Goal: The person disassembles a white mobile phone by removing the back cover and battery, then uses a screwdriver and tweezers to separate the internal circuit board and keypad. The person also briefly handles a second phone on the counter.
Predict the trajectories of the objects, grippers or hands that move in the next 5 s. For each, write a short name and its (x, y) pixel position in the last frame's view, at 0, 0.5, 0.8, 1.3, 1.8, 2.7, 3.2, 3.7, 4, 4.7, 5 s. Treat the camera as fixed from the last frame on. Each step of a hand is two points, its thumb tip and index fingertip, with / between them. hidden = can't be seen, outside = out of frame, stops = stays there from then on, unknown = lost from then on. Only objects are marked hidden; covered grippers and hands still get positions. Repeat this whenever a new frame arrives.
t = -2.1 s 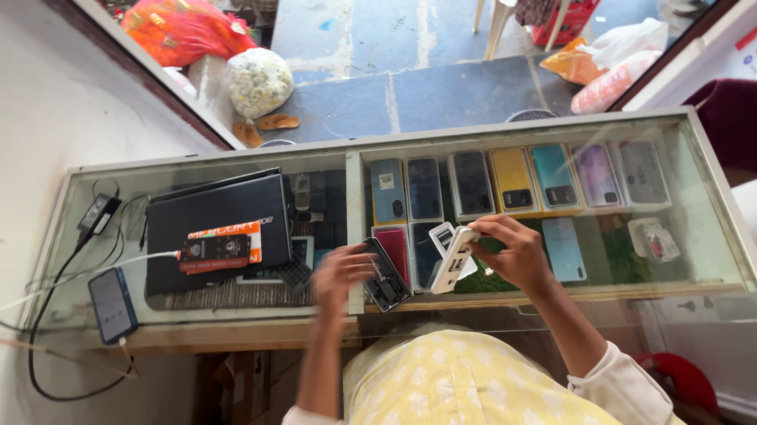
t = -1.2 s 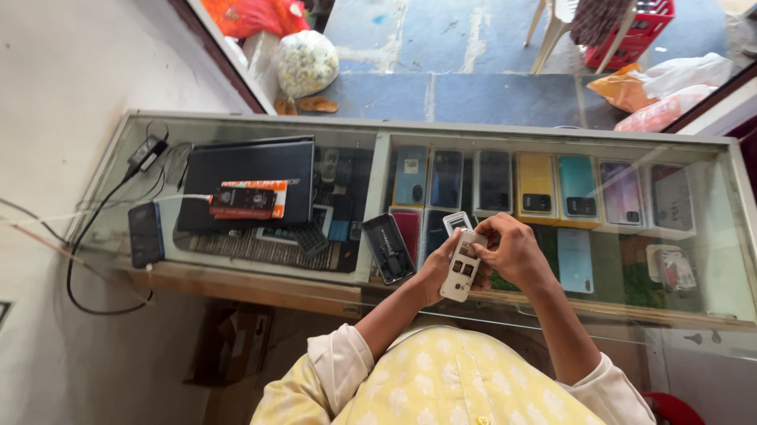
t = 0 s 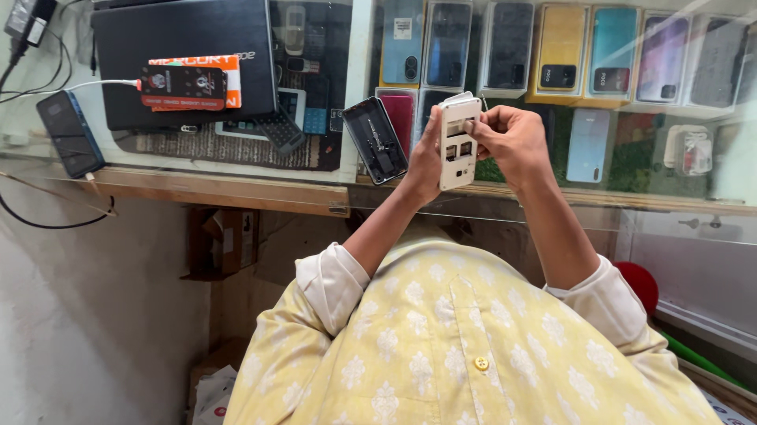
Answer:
white phone body with teal circuit board: (458, 143) (445, 145) (448, 133) (458, 129) (460, 128) (439, 112) (445, 129) (449, 143) (453, 143) (455, 148) (464, 157)
white phone back housing with cutouts: (459, 144) (447, 145) (451, 135) (465, 133) (468, 129) (507, 105) (543, 148) (534, 134) stops
left hand: (434, 112)/(476, 117) (418, 112)/(457, 113) (429, 105)/(450, 108) (475, 114)/(453, 102) (456, 97)/(458, 93) (410, 87)/(445, 70) (389, 94)/(455, 76) (401, 102)/(461, 91) (435, 107)/(468, 95) (455, 132)/(482, 100) (465, 137)/(501, 113)
right hand: (468, 121)/(473, 129) (451, 120)/(459, 126) (453, 140)/(457, 131) (470, 143)/(476, 130) (468, 133)/(472, 121) (491, 122)/(510, 89) (550, 141)/(552, 124) (543, 140)/(553, 134) (489, 420)/(493, 421) (510, 141)/(507, 135) (494, 168)/(485, 158)

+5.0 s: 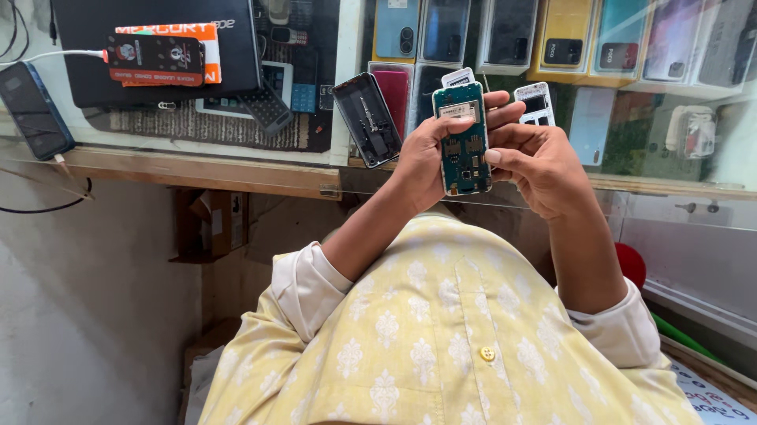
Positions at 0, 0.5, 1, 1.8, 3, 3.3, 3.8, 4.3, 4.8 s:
white phone body with teal circuit board: (462, 139) (460, 139) (428, 173) (445, 159) (473, 138) (506, 139) (515, 150) (498, 140) (491, 163)
left hand: (465, 118)/(503, 92) (468, 119)/(500, 96) (432, 157)/(458, 140) (450, 144)/(477, 127) (442, 90)/(505, 97) (471, 94)/(535, 94) (476, 111)/(540, 102) (464, 92)/(533, 97) (465, 110)/(527, 129)
right hand: (494, 151)/(484, 140) (485, 158)/(478, 144) (444, 187)/(442, 180) (466, 175)/(462, 166) (495, 152)/(487, 142) (528, 151)/(519, 139) (539, 158)/(528, 154) (521, 152)/(511, 146) (516, 177)/(506, 175)

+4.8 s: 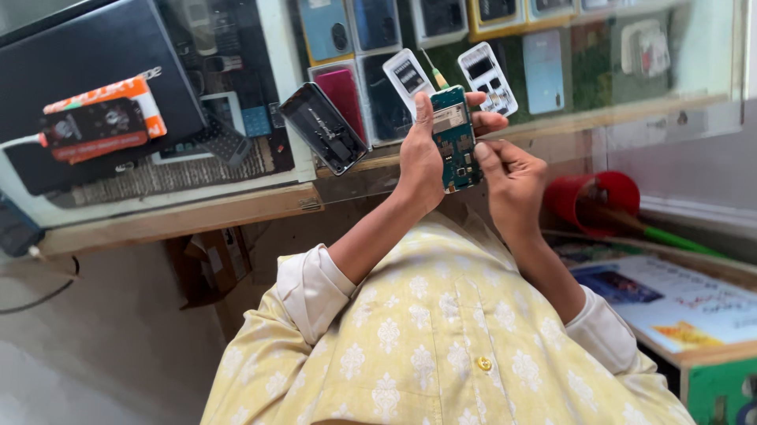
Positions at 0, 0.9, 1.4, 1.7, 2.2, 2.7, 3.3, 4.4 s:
white phone body with teal circuit board: (454, 139) (597, 299) outside outside outside outside outside (525, 346)
left hand: (414, 95)/(480, 97) (601, 246)/(649, 287) outside outside outside outside outside (531, 353)/(535, 316)
right hand: (482, 147)/(472, 147) (630, 334)/(605, 317) outside outside outside outside outside (587, 401)/(606, 407)

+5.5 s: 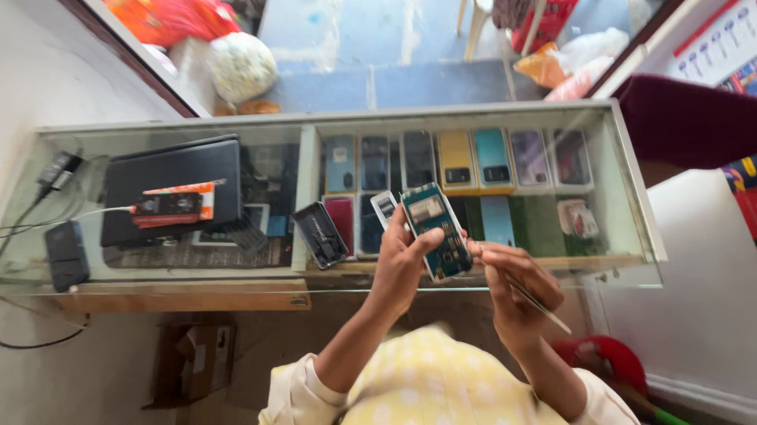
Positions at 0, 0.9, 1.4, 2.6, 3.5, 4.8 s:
white phone body with teal circuit board: (436, 231) (404, 174) (390, 167) (355, 156) (398, 163) (406, 169)
metal tweezers: (528, 297) (489, 234) (477, 188) (494, 205) (463, 205) (466, 223)
left hand: (438, 235)/(433, 209) (403, 176)/(399, 153) (402, 163)/(396, 143) (360, 144)/(365, 134) (392, 147)/(402, 124) (404, 156)/(418, 135)
right hand: (491, 270)/(487, 260) (461, 213)/(468, 201) (469, 184)/(462, 178) (470, 189)/(470, 181) (439, 185)/(446, 178) (445, 194)/(444, 186)

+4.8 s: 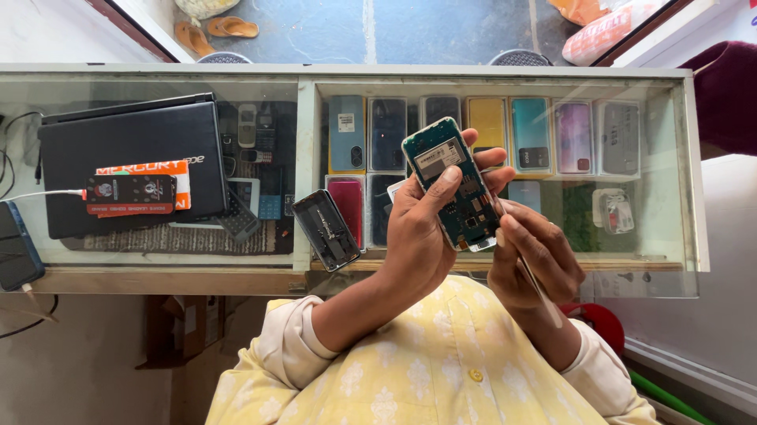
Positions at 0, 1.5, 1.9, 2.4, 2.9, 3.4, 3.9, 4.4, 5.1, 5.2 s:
white phone body with teal circuit board: (452, 184) (463, 184) (457, 184) (466, 187) (466, 182) (466, 184) (461, 190) (461, 202) (456, 215) (456, 213)
metal tweezers: (530, 267) (534, 253) (569, 213) (529, 211) (521, 215) (535, 206) (529, 221) (537, 228) stops
left hand: (454, 169)/(470, 135) (464, 168)/(486, 148) (458, 168)/(479, 143) (473, 187)/(494, 154) (472, 186)/(493, 152) (473, 185)/(495, 153) (465, 187)/(489, 153) (455, 190)/(485, 163) (441, 192)/(479, 177) (443, 191)/(478, 174)
right hand: (501, 221)/(504, 214) (510, 220)/(513, 210) (591, 205)/(564, 198) (503, 210)/(500, 196) (490, 203)/(500, 197) (494, 202)/(497, 203) (495, 203)/(501, 209) (503, 219)/(504, 225) (502, 235)/(498, 230) (502, 233)/(498, 228)

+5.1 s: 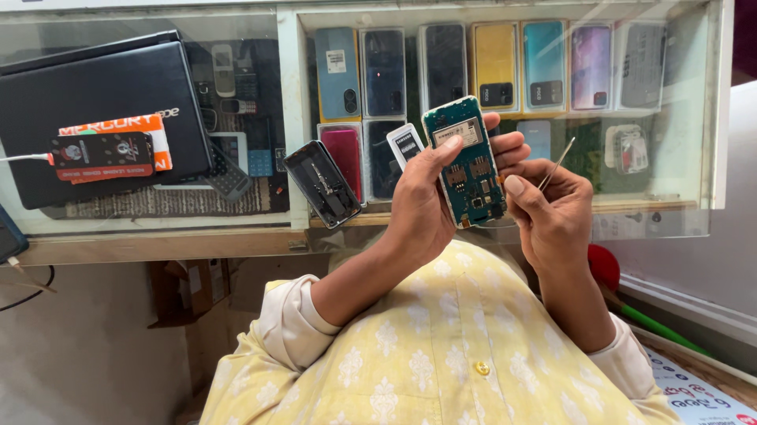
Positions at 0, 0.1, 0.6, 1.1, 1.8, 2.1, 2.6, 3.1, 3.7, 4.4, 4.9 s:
white phone body with teal circuit board: (465, 162) (466, 160) (486, 132) (524, 193) (487, 140) (470, 145) (487, 159) (537, 168) (528, 167) (503, 160) (505, 160)
metal tweezers: (552, 169) (553, 167) (576, 138) (566, 148) (555, 159) (531, 181) (555, 195) (603, 174) (580, 151) (556, 158) (554, 151)
left hand: (450, 137)/(492, 117) (452, 136)/(491, 114) (437, 116)/(476, 88) (519, 192)/(522, 154) (499, 142)/(436, 84) (496, 133)/(448, 83) (522, 188)/(464, 97) (555, 211)/(539, 95) (540, 213)/(529, 95) (507, 190)/(482, 91) (475, 189)/(489, 99)
right hand: (515, 181)/(510, 176) (515, 179)/(510, 174) (544, 141)/(540, 130) (571, 121)/(555, 117) (525, 168)/(513, 158) (499, 189)/(495, 171) (519, 202)/(511, 182) (576, 182)/(561, 157) (548, 162)/(538, 149) (526, 167)/(522, 143) (525, 158)/(516, 153)

